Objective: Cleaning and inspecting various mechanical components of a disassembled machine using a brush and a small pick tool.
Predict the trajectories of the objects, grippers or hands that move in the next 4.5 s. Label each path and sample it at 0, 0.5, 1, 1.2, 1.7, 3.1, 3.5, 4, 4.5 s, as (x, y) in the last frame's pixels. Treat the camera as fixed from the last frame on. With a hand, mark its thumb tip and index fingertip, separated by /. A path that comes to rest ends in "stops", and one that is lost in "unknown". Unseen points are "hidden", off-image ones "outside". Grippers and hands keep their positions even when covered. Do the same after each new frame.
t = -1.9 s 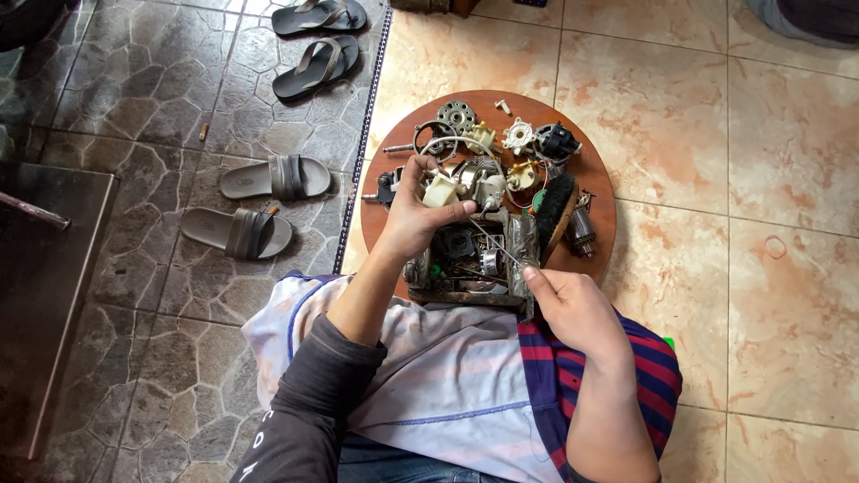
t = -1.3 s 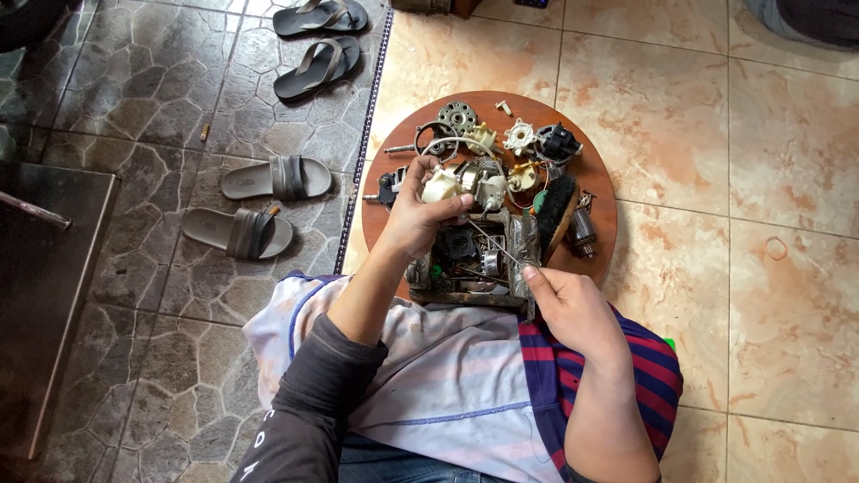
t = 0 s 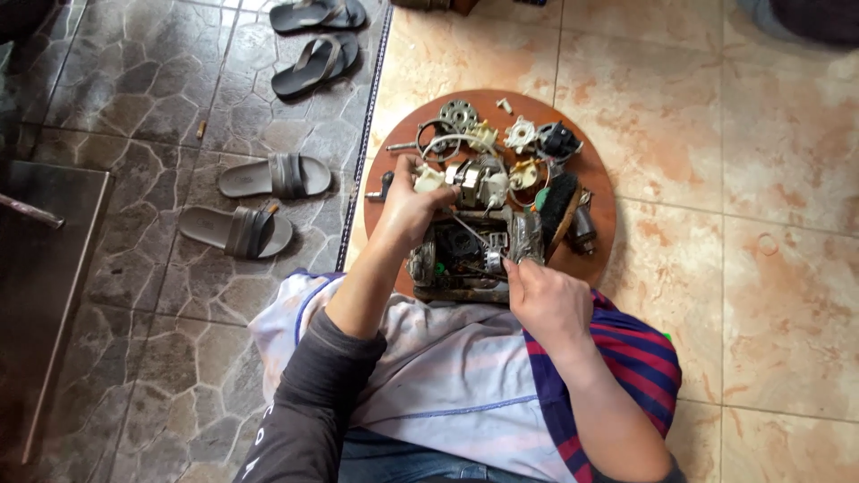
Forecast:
thin screwdriver with clear handle: (485, 241) (488, 238) (493, 241) (497, 238) (503, 244) (502, 237) (503, 242) (501, 238) (496, 238)
right hand: (507, 262)/(532, 291) (515, 254)/(541, 274) (519, 264)/(511, 274) (537, 259)/(525, 254) (541, 283)/(524, 269) (545, 265)/(522, 251) (546, 289)/(536, 254) (541, 268)/(528, 269) (542, 261)/(522, 264)

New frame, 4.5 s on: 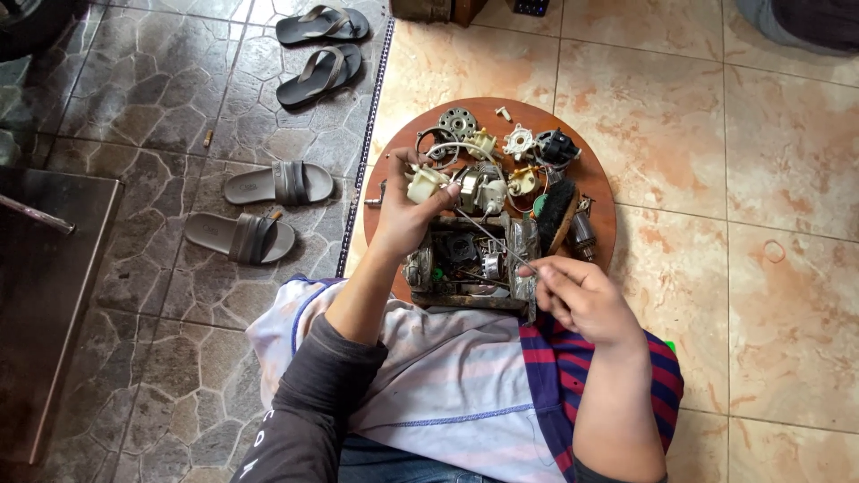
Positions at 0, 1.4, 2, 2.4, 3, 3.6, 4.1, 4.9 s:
right hand: (546, 267)/(526, 271) (552, 276)/(524, 258) (555, 285)/(524, 260) (548, 281)/(525, 261) (547, 278)/(519, 263) (532, 273)/(515, 256) (534, 302)/(512, 272) (520, 282)/(503, 255)

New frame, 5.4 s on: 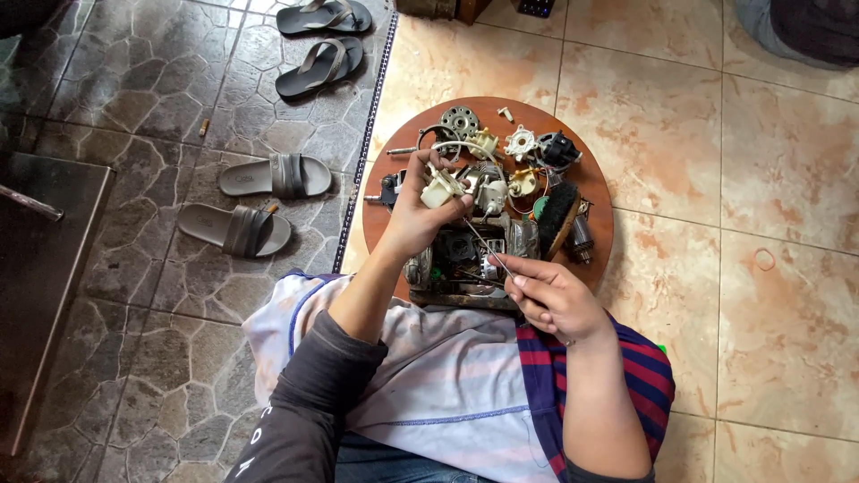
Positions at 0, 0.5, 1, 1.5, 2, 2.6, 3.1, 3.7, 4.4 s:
thin screwdriver with clear handle: (494, 256) (496, 241) (501, 249) (499, 251) (505, 244) (509, 243) (513, 242) (517, 242) (521, 250)
left hand: (467, 199)/(439, 169) (472, 194)/(442, 167) (475, 216)/(439, 168) (468, 211)/(435, 163) (459, 186)/(426, 156) (464, 192)/(432, 162) (468, 197)/(435, 164) (459, 188)/(424, 159) (464, 196)/(432, 164)
right hand: (521, 281)/(498, 255) (533, 278)/(504, 251) (530, 281)/(513, 252) (530, 287)/(510, 261) (547, 274)/(527, 257) (541, 276)/(529, 259) (555, 278)/(542, 261) (573, 260)/(549, 265) (567, 272)/(550, 265)

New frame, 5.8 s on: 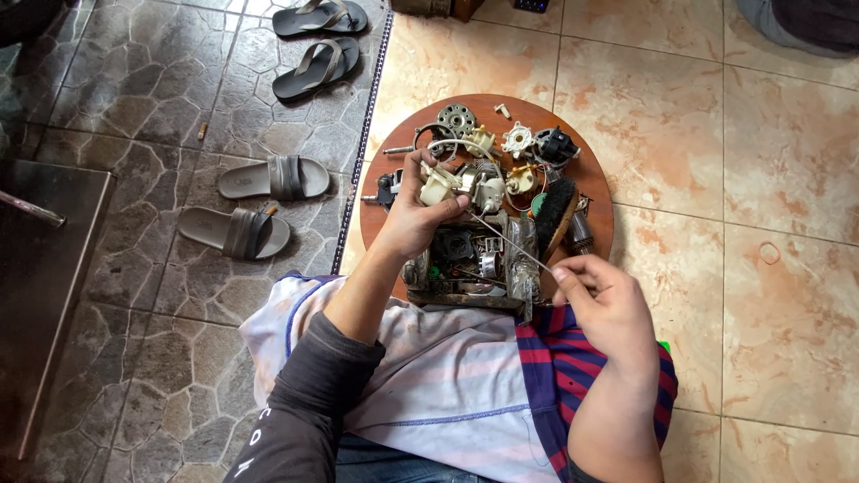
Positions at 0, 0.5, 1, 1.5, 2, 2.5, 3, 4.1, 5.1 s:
cream plastic gear housing: (438, 186) (437, 186) (430, 185) (430, 184) (436, 187) (459, 198) (484, 219) (495, 208) (516, 229)
thin screwdriver with clear handle: (519, 250) (529, 245) (528, 247) (532, 247) (599, 228) (549, 290) (519, 304) (528, 303) (539, 289)
left hand: (465, 196)/(432, 164) (464, 204)/(429, 162) (464, 205)/(420, 161) (462, 204)/(419, 161) (470, 207)/(426, 163) (490, 223)/(450, 173) (508, 250)/(466, 204) (477, 205)/(482, 180) (502, 252)/(523, 195)
right hand: (560, 273)/(552, 272) (568, 265)/(575, 255) (585, 256)/(570, 254) (559, 270)/(581, 255) (632, 252)/(669, 244) (586, 237)/(579, 232) (521, 247)/(517, 247) (535, 249)/(532, 239) (534, 242)/(525, 251)

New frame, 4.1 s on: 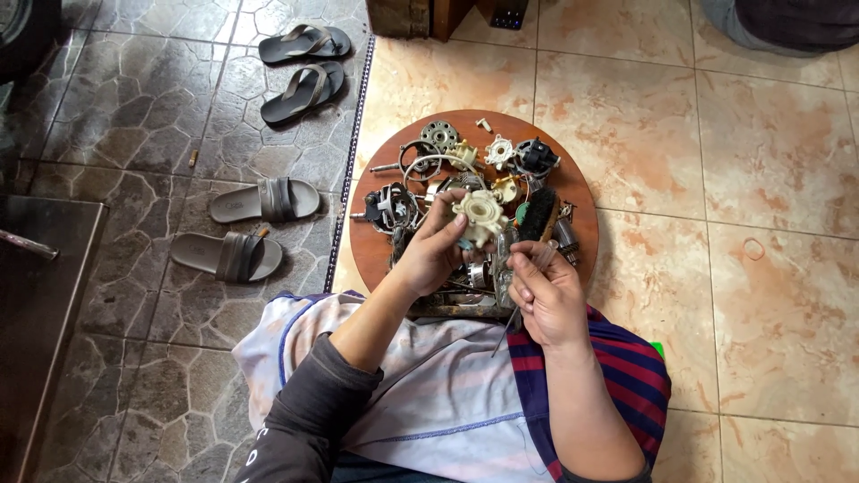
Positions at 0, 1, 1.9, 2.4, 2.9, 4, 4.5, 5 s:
cream plastic gear housing: (479, 217) (500, 237) (499, 237) (492, 232) (484, 246) (497, 259) (468, 229) (475, 241)
thin screwdriver with clear handle: (517, 309) (527, 294) (528, 292) (526, 281) (529, 274) (526, 313) (535, 299) (537, 296)
left hand: (461, 215)/(466, 190) (488, 260)/(505, 204) (490, 262)/(498, 194) (481, 244)/(483, 196) (476, 239)/(488, 222) (487, 269)/(495, 225) (487, 264)/(460, 201) (492, 263)/(486, 212)
right hand: (520, 255)/(517, 246) (519, 249)/(511, 258) (519, 254)/(513, 270) (502, 260)/(501, 280) (507, 257)/(507, 259) (527, 252)/(524, 283) (524, 256)/(513, 260) (518, 263)/(512, 255)

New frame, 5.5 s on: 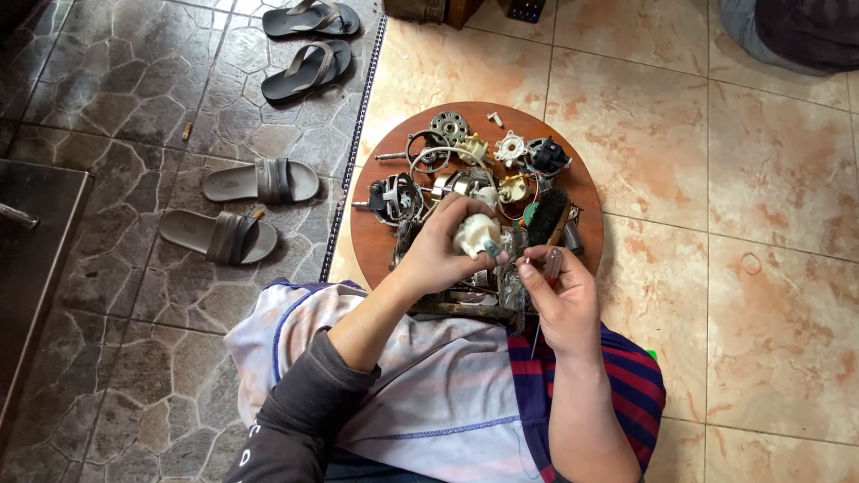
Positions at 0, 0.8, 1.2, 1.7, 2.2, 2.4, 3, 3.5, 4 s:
cream plastic gear housing: (476, 236) (478, 248) (480, 253) (481, 248) (485, 248) (483, 242) (485, 242) (494, 227) (496, 235)
left hand: (506, 260)/(494, 213) (496, 288)/(501, 232) (476, 245)/(494, 231) (484, 239)/(494, 225) (474, 213)/(494, 221) (464, 203)/(492, 214) (468, 205)/(500, 211) (499, 244)/(490, 209) (484, 219)/(477, 222)
right hand: (518, 266)/(524, 254) (524, 269)/(526, 264) (514, 271)/(521, 264) (504, 279)/(512, 271) (503, 276)/(512, 267) (518, 267)/(521, 260) (524, 270)/(526, 262) stops

